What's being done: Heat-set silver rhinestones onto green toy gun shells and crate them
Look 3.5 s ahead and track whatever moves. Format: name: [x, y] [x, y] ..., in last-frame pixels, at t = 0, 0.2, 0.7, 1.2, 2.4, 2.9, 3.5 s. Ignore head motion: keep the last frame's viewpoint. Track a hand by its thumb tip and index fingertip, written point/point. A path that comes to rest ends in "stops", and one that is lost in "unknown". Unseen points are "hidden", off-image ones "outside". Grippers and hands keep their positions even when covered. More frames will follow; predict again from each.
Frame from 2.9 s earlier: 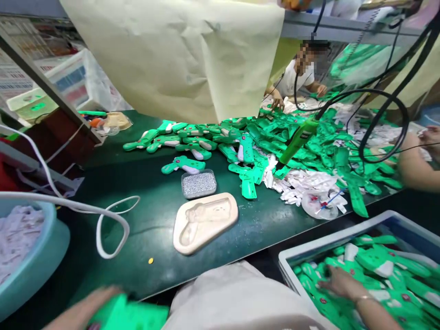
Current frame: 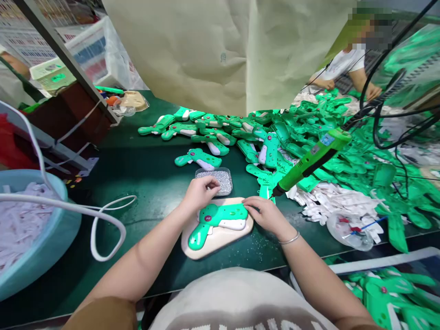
left hand: [218, 186]/[218, 187] [221, 201]/[220, 204] [223, 216]/[222, 220] [212, 180]/[215, 181] [224, 221]/[227, 224] [213, 187]/[217, 185] [207, 175]/[210, 177]
right hand: [245, 205]/[239, 207] [246, 207]/[239, 208] [220, 183]/[220, 184] [232, 203]/[231, 206] [221, 181]/[220, 183] [220, 177]/[218, 179] [203, 212]/[202, 217]

